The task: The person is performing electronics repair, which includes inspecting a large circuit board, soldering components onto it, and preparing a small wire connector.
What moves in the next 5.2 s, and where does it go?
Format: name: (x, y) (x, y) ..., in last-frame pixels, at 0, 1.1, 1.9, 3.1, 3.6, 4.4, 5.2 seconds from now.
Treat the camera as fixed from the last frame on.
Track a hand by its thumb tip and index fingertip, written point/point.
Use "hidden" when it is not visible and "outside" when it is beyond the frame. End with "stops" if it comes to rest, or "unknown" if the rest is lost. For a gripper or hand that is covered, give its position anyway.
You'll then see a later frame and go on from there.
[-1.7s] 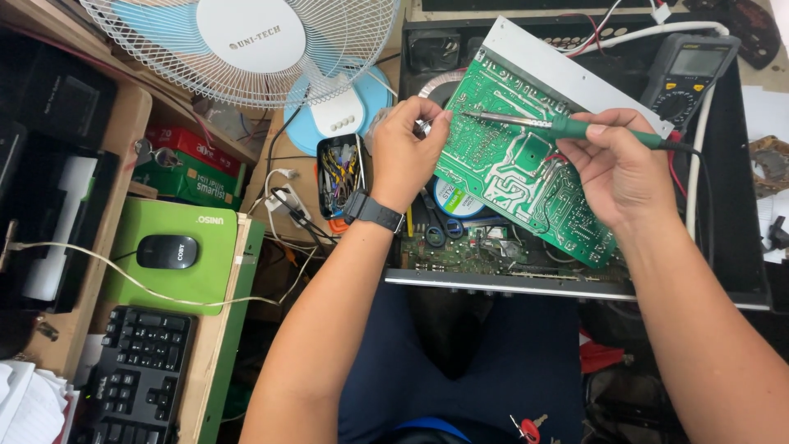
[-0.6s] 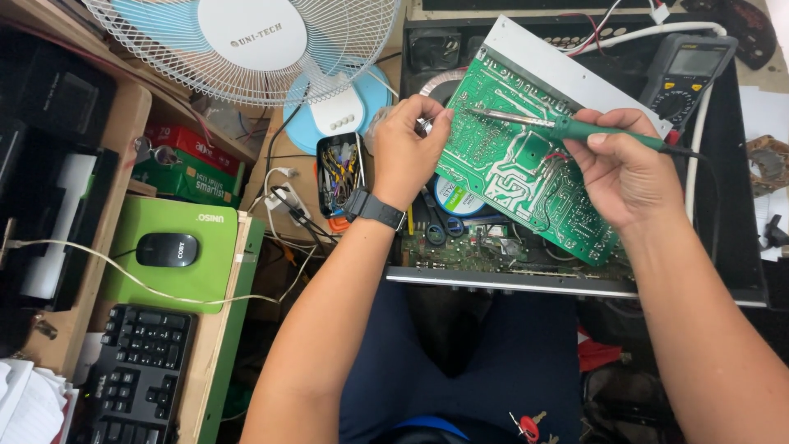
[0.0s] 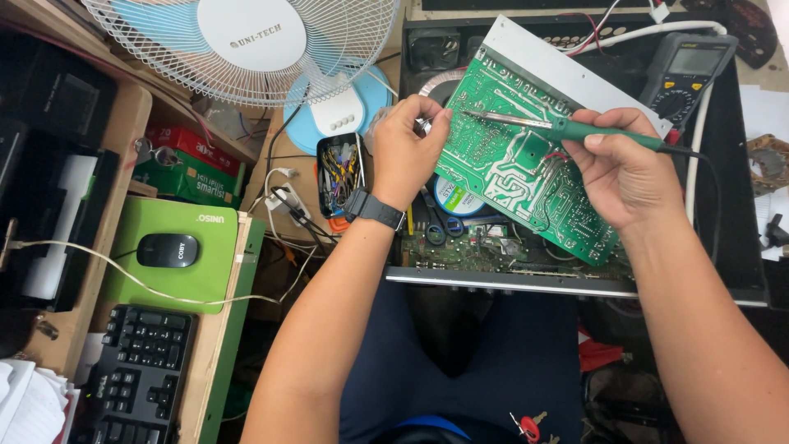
right hand: (586, 141)/(603, 124) (581, 146)/(597, 127) (582, 137)/(595, 125) (583, 136)/(596, 124) (583, 136)/(595, 125) (601, 126)/(607, 124) (589, 123)/(598, 121)

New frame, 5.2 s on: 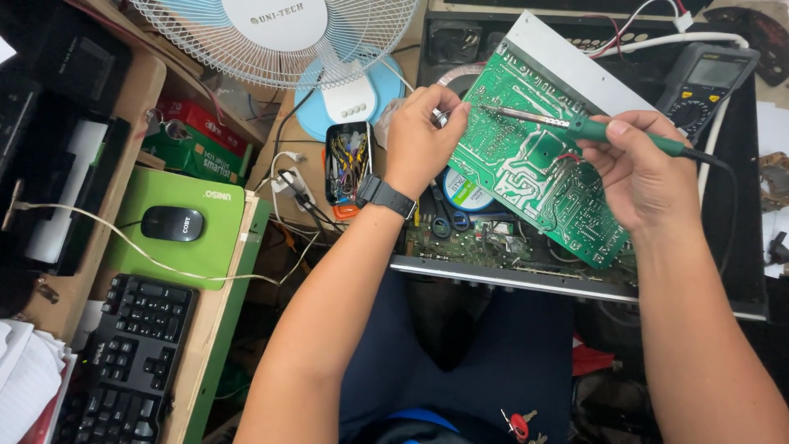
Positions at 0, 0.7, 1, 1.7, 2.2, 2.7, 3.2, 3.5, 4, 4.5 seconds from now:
green-handled soldering iron: (587, 128) (589, 128) (580, 127) outside outside outside outside outside outside hidden
left hand: (463, 107)/(458, 117) (449, 91)/(442, 108) (445, 91)/(440, 106) (438, 96)/(433, 104) (424, 106)/(418, 101) (418, 195)/(413, 182) (433, 205)/(444, 170) (428, 208)/(442, 169) (470, 219)/(462, 174) (451, 207)/(455, 202)
right hand: (607, 125)/(616, 124) (605, 125)/(613, 121) (605, 125)/(613, 122) outside outside outside outside outside (477, 229)/(480, 217) (574, 160)/(591, 142)

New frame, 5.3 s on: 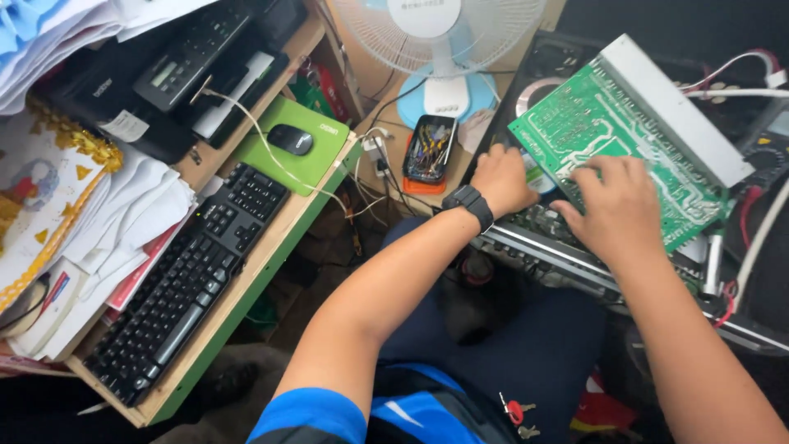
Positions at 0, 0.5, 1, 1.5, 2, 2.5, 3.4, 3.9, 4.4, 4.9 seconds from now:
green circuit board with heatsink: (626, 146) (640, 146) (640, 137) (578, 115) hidden hidden (440, 190) stops
small white jar of components: hidden hidden (551, 166) (457, 207) (318, 277) (250, 298) (309, 270) (364, 297) (355, 305) (340, 298)
blue jar lid with label: (538, 176) (558, 165) (552, 160) (446, 205) (275, 294) (207, 312) (293, 268) (337, 296) (338, 303) (281, 307)
left hand: (537, 195)/(517, 165) (581, 183)/(540, 162) (573, 185)/(530, 153) (482, 234)/(450, 165) (357, 293)/(295, 229) (277, 317)/(228, 264) (285, 257)/(310, 229) (344, 274)/(376, 286) (331, 266)/(366, 280) (317, 264)/(348, 277)
right hand: (559, 208)/(579, 180) (583, 174)/(591, 170) (584, 166)/(590, 157) (572, 179)/(580, 169) (333, 259)/(328, 220) (271, 300)/(263, 246) (335, 267)/(348, 223) (328, 318)/(361, 257) (312, 340)/(299, 274) (315, 333)/(305, 263)

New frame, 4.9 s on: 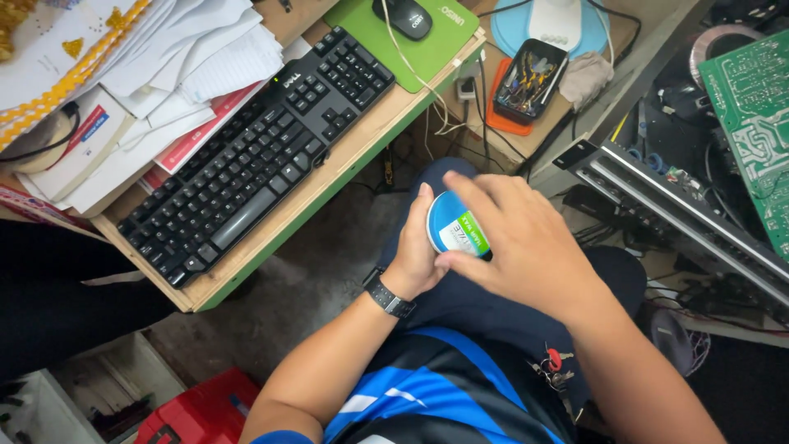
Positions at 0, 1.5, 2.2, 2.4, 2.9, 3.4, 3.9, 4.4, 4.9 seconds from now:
small white jar of components: (451, 231) (434, 215) (399, 202) (403, 205) (412, 207) (416, 204) (416, 208) (419, 219) (401, 205)
blue jar lid with label: (462, 228) (503, 211) (450, 270) (437, 276) (437, 281) (445, 264) (444, 269) (445, 275) (454, 253)
left hand: (426, 186)/(462, 209) (403, 177)/(471, 187) (363, 175)/(428, 164) (369, 177)/(431, 165) (381, 186)/(436, 165) (387, 178)/(443, 171) (392, 178)/(447, 183) (405, 189)/(458, 203) (385, 172)/(443, 188)
right hand: (441, 264)/(450, 181) (474, 244)/(509, 173) (428, 299)/(421, 221) (416, 308)/(422, 214) (416, 313)/(413, 217) (421, 291)/(422, 216) (423, 298)/(415, 221) (424, 305)/(413, 229) (436, 282)/(422, 205)

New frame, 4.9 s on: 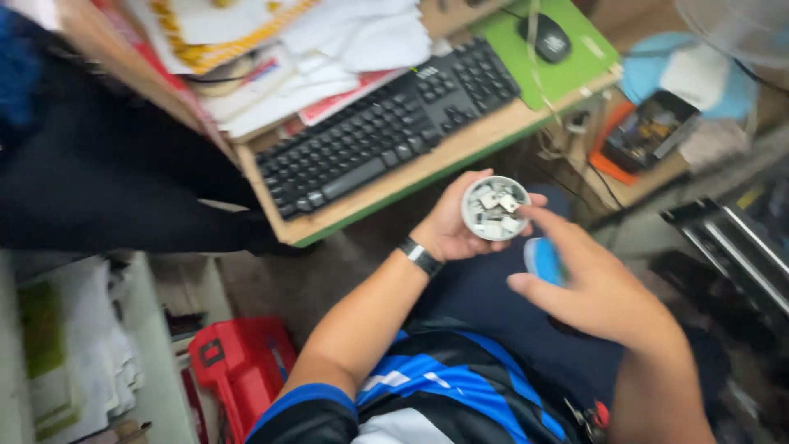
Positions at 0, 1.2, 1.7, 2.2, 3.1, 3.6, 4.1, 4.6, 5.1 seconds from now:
small white jar of components: (496, 207) (497, 182) (513, 198) (533, 211) (537, 253) (641, 225) (697, 264) outside (764, 205)
blue jar lid with label: (544, 261) (604, 194) (632, 214) (628, 208) (568, 248) (695, 223) (716, 264) outside (777, 199)
left hand: (491, 172)/(542, 202) (465, 161)/(518, 140) (491, 171)/(540, 163) (511, 181)/(559, 182) (555, 201)/(580, 230) (631, 193)/(668, 205) (706, 210)/(726, 256) (722, 178)/(727, 208) (609, 217)/(612, 225)
right hand: (518, 282)/(524, 209) (635, 175)/(601, 148) (697, 191)/(617, 169) (692, 183)/(613, 160) (549, 276)/(534, 216) (650, 253)/(696, 187) (735, 282)/(764, 213) outside (744, 205)/outside

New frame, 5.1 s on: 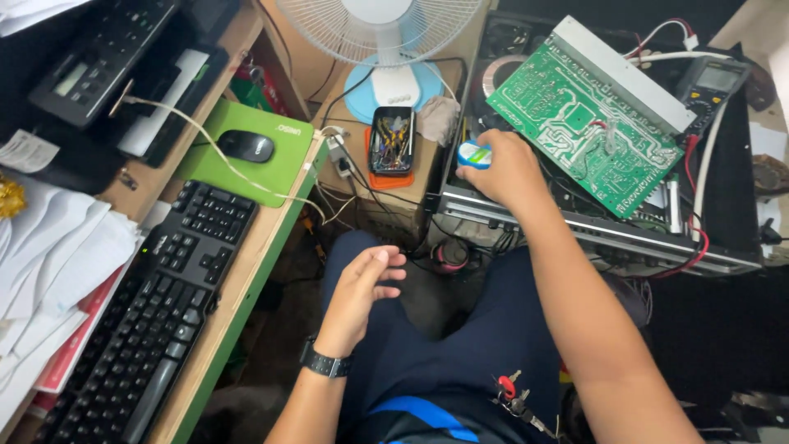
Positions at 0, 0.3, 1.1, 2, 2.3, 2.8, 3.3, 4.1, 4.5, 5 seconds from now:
left hand: (384, 253)/(398, 250) (397, 252)/(408, 249) (477, 208)/(483, 195) (510, 214)/(479, 160) (505, 214)/(477, 158) (513, 214)/(479, 159) (510, 215)/(478, 159) (510, 211)/(479, 161) (511, 208)/(478, 159) (495, 206)/(477, 162)
right hand: (463, 171)/(478, 144) (481, 158)/(482, 159) (478, 208)/(481, 193) (573, 230)/(596, 214) (581, 231)/(597, 216) (575, 231)/(597, 213) (574, 232)/(594, 214) (629, 246)/(598, 224) (637, 245)/(614, 236) (624, 237)/(612, 231)

